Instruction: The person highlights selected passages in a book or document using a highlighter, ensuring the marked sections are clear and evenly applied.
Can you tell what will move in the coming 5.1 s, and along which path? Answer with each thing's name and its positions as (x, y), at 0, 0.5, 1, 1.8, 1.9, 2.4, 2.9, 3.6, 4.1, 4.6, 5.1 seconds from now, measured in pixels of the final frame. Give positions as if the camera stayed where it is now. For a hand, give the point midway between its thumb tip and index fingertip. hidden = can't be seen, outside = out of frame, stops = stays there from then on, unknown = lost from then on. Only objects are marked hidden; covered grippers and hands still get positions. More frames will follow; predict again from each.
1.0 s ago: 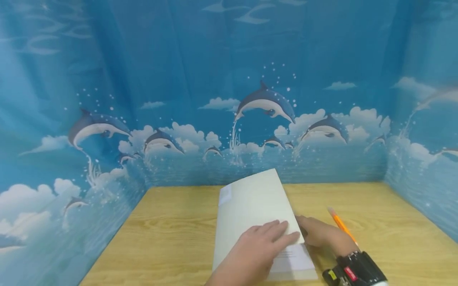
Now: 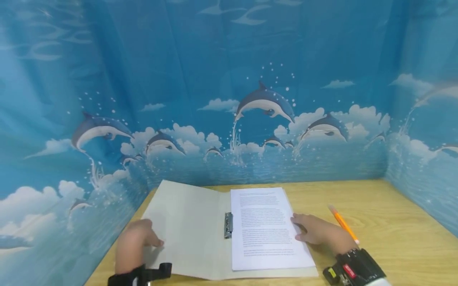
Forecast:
pale folder with clipped printed pages: (225, 233) (226, 231) (228, 225) (227, 222) stops
orange highlighter: (344, 225) (344, 225) (344, 225) (344, 225) (345, 225) (320, 213) (278, 220) (290, 202) (295, 197) (297, 197) (294, 205)
clear highlighter cap: (333, 209) (333, 209) (333, 209) (333, 210) (333, 210) (305, 207) (264, 220) (249, 205) (266, 224) (280, 277) (283, 283)
left hand: (158, 239) (223, 252) (227, 244) (227, 234) (230, 233) (247, 217) (268, 222) (252, 208) (267, 230) (280, 285) outside
right hand: (293, 229) (292, 235) (289, 229) (336, 223) (340, 227) (323, 220) (276, 227) (285, 209) (293, 204) (298, 204) (293, 211)

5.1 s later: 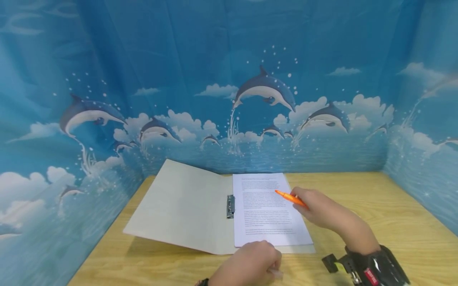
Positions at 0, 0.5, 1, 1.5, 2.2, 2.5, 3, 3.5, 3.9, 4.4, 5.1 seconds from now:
orange highlighter: (292, 199) (294, 194) (292, 181) (278, 171) (257, 189) (257, 191) (256, 192) (255, 193) (256, 195) (258, 194) (262, 193)
left hand: (279, 279) (251, 231) (243, 228) (247, 237) stops
right hand: (290, 204) (291, 198) (283, 181) (269, 171) (253, 190) (253, 191) (255, 192) (254, 193) (254, 195) (256, 194) (262, 193)

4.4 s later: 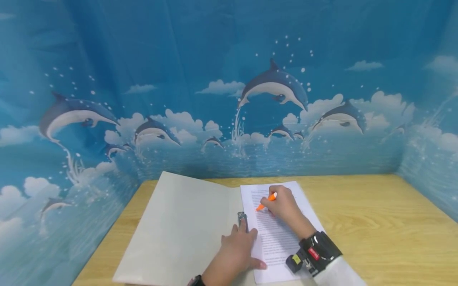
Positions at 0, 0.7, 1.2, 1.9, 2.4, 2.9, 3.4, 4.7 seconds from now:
orange highlighter: (267, 202) (272, 200) (277, 199) (287, 199) (298, 197) (305, 196) (292, 190) (265, 202)
right hand: (265, 202) (271, 201) (276, 200) (287, 199) (296, 197) (304, 196) (289, 189) (264, 202)

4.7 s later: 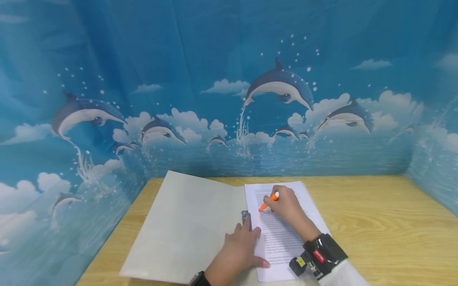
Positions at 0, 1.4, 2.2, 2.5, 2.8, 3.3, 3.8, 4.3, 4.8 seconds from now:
orange highlighter: (269, 202) (276, 200) (287, 199) (291, 198) (296, 198) (303, 197) (312, 197) (313, 196) (296, 190)
right hand: (268, 201) (275, 199) (286, 198) (290, 196) (294, 195) (301, 195) (309, 193) (312, 195) (294, 190)

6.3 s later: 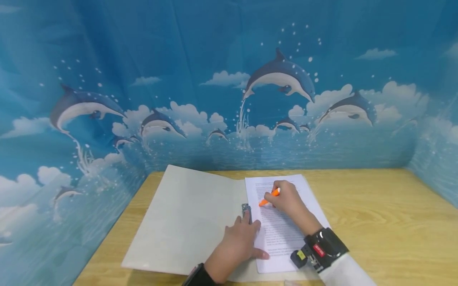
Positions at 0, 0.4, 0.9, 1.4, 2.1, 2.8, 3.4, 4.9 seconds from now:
orange highlighter: (270, 197) (272, 197) (275, 196) (280, 195) (291, 194) (302, 193) (312, 191) (307, 185)
right hand: (269, 197) (271, 197) (273, 196) (279, 194) (290, 192) (300, 190) (310, 189) (304, 184)

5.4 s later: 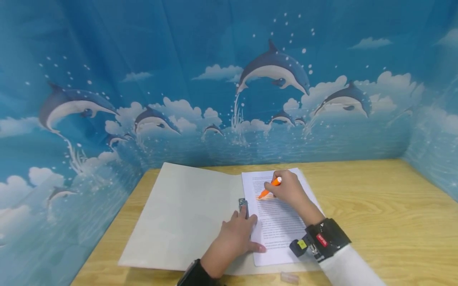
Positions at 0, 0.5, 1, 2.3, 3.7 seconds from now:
orange highlighter: (270, 188) (267, 191) (267, 193) (281, 190) (299, 187)
right hand: (268, 187) (265, 189) (266, 192) (280, 188) (297, 185)

